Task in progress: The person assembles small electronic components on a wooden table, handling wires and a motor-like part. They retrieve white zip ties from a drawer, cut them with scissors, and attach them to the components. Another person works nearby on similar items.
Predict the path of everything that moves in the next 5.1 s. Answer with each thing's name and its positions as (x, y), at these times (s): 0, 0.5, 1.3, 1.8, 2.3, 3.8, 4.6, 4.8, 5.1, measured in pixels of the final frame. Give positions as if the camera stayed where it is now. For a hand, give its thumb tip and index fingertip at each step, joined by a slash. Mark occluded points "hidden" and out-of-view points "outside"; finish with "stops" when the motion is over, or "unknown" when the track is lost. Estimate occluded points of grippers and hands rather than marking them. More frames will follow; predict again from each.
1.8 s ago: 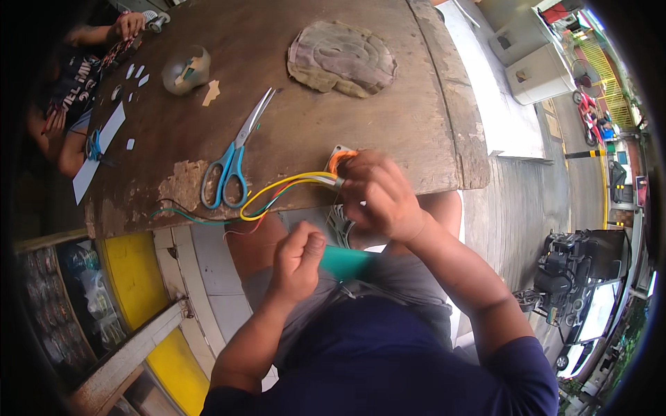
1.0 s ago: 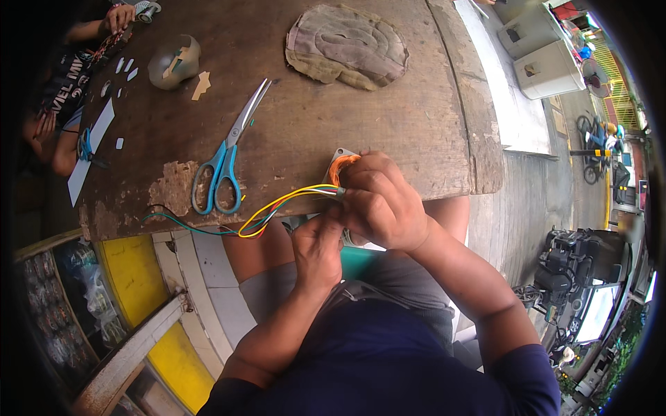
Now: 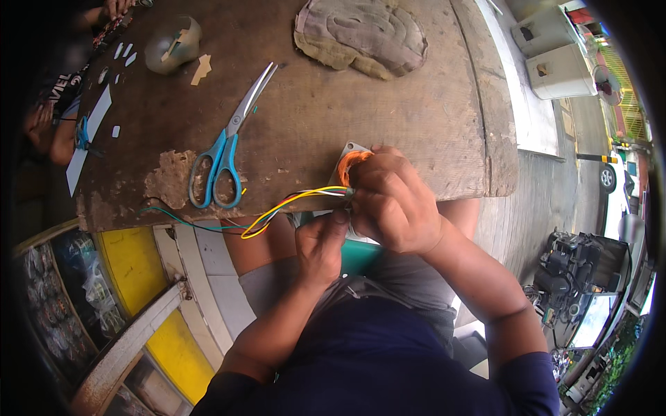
copper-wound motor stator with colored wires: (354, 166) (354, 166) (384, 167) (390, 158) (385, 160) (386, 165) (383, 166) (391, 166) (162, 246)
left hand: (337, 215)/(336, 243) (334, 214)/(339, 228) (326, 241)/(328, 218) (366, 179)/(371, 159) (374, 154)/(379, 131) (381, 185)/(367, 169) (379, 185)/(365, 168) (387, 184)/(371, 166) (189, 260)/(163, 251)
right hand: (353, 209)/(362, 194) (345, 193)/(359, 176) (398, 188)/(408, 136) (395, 171)/(413, 165) (406, 168)/(418, 162) (401, 164)/(398, 165) (400, 184)/(407, 167) (402, 193)/(419, 170) (472, 176)/(486, 164)

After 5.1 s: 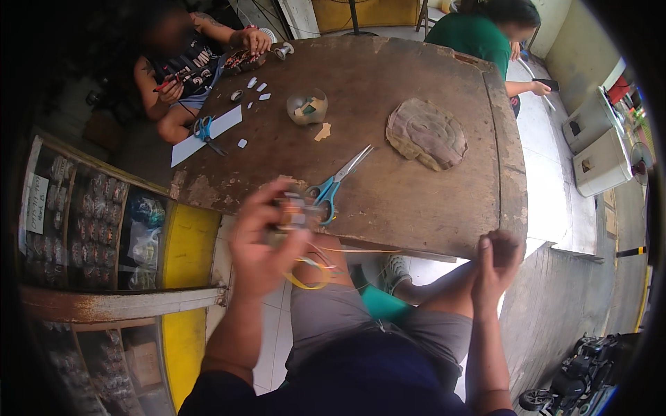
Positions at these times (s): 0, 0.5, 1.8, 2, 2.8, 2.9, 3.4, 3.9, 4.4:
copper-wound motor stator with colored wires: (295, 212) (212, 109) hidden hidden (228, 71) (228, 71) hidden hidden hidden
blue-handled scissors: (333, 183) (333, 183) (333, 179) (330, 177) (327, 186) (337, 157) (345, 138) hidden hidden
left hand: (300, 231)/(287, 219) (213, 113)/(205, 108) (320, 209)/(320, 179) (312, 198)/(313, 175) (320, 202)/(310, 184) (341, 170)/(335, 154) (423, 72)/(417, 74) (417, 100)/(415, 102) (418, 84)/(416, 86)
right hand: (482, 239)/(494, 232) outside (492, 173)/(500, 157) (493, 173)/(500, 158) (487, 75)/(509, 84) (486, 76)/(508, 85) (484, 82)/(505, 90) stops

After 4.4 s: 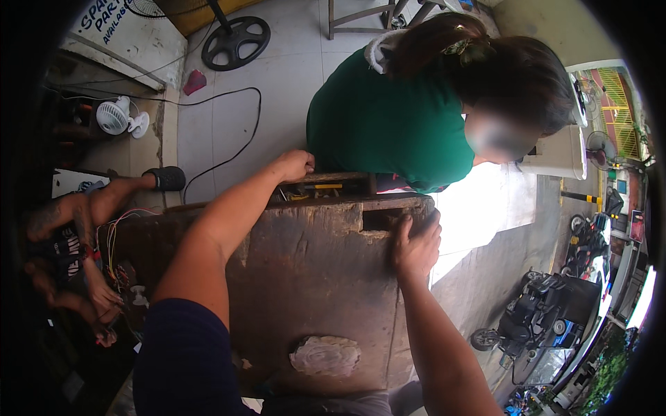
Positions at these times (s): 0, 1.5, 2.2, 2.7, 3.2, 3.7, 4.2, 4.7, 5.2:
wooden tool drawer: (327, 185) (307, 165) stops
long white tube strip: hidden hidden (298, 150) (198, 156) (216, 399) (308, 386) (324, 360) stops
short white tube strip: hidden hidden hidden hidden hidden hidden hidden (290, 168) (256, 208)
left hand: (313, 171)/(312, 168) (280, 143)/(285, 133) (287, 151)/(287, 149) (102, 121)/(110, 115) unknown

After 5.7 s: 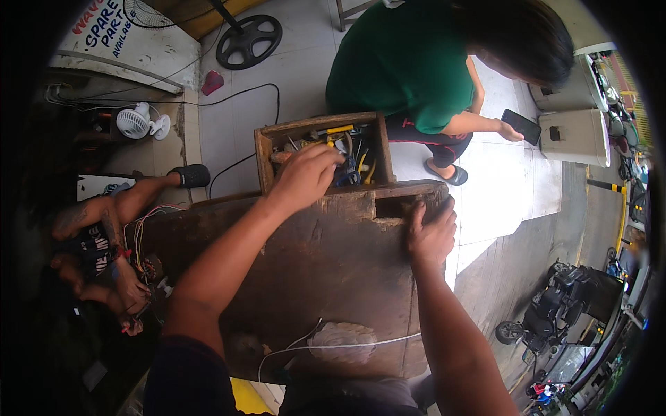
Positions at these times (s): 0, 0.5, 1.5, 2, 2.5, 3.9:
short white tube strip: hidden hidden (282, 132) (298, 308) (297, 331) (297, 331)
left hand: (330, 167)/(337, 161) (347, 142)/(347, 141) (266, 117)/(267, 114) (323, 330)/(299, 301) (305, 128)/(293, 124) (311, 371)/(310, 365)
right hand: (420, 203)/(453, 198) (417, 206)/(449, 199) (417, 205)/(450, 198) (422, 201)/(455, 196) (423, 200)/(456, 195) (424, 186)/(460, 180)

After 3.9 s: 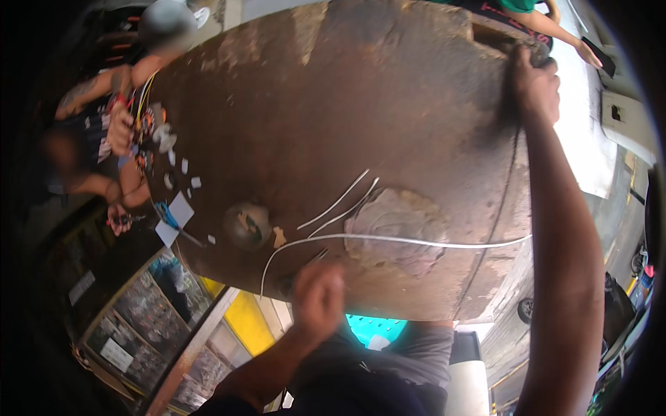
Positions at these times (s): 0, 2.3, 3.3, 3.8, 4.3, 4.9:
long white tube strip: (385, 239) (385, 239) (263, 200) (463, 210) (446, 223) (384, 247)
left hand: (343, 273)/(343, 260) (204, 249)/(215, 249) (247, 303)/(237, 291) (372, 314)/(374, 304) (347, 313)/(349, 302) (339, 339)/(343, 335)
right hand: (518, 44)/(552, 63) (455, 298)/(459, 291) (448, 276)/(466, 273) (453, 293)/(447, 282) (511, 292)/(511, 289) (357, 325)/(360, 313)

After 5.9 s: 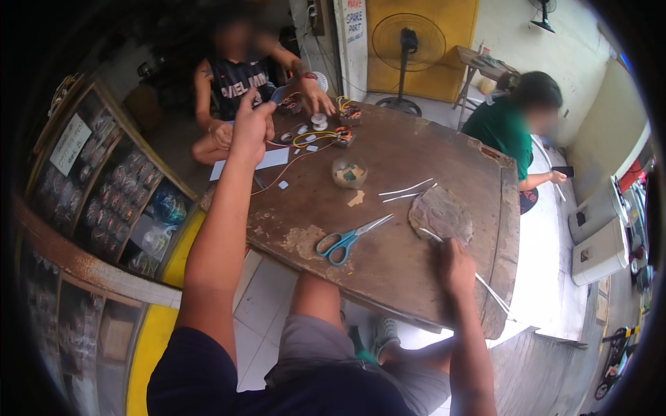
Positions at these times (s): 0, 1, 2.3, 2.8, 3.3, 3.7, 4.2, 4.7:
copper-wound motor stator with colored wires: (344, 136) (316, 132) (407, 257) stops
long white tube strip: (476, 276) (472, 281) (475, 273) (475, 277) (466, 277) (474, 279) (467, 288) (463, 287)
left hand: (276, 106)/(262, 90) (318, 156)/(309, 140) (342, 227)/(347, 216) (425, 240)/(418, 239) (405, 248)/(402, 244) (336, 191)/(334, 207) (349, 173)/(310, 131) (403, 252)/(406, 245)
right hand: (443, 249)/(446, 245) (452, 239)/(452, 239) (450, 242)/(451, 242) (429, 254)/(434, 248) (420, 259)/(421, 257) (440, 256)/(443, 256) (435, 266)/(436, 261) (421, 270)/(423, 267)

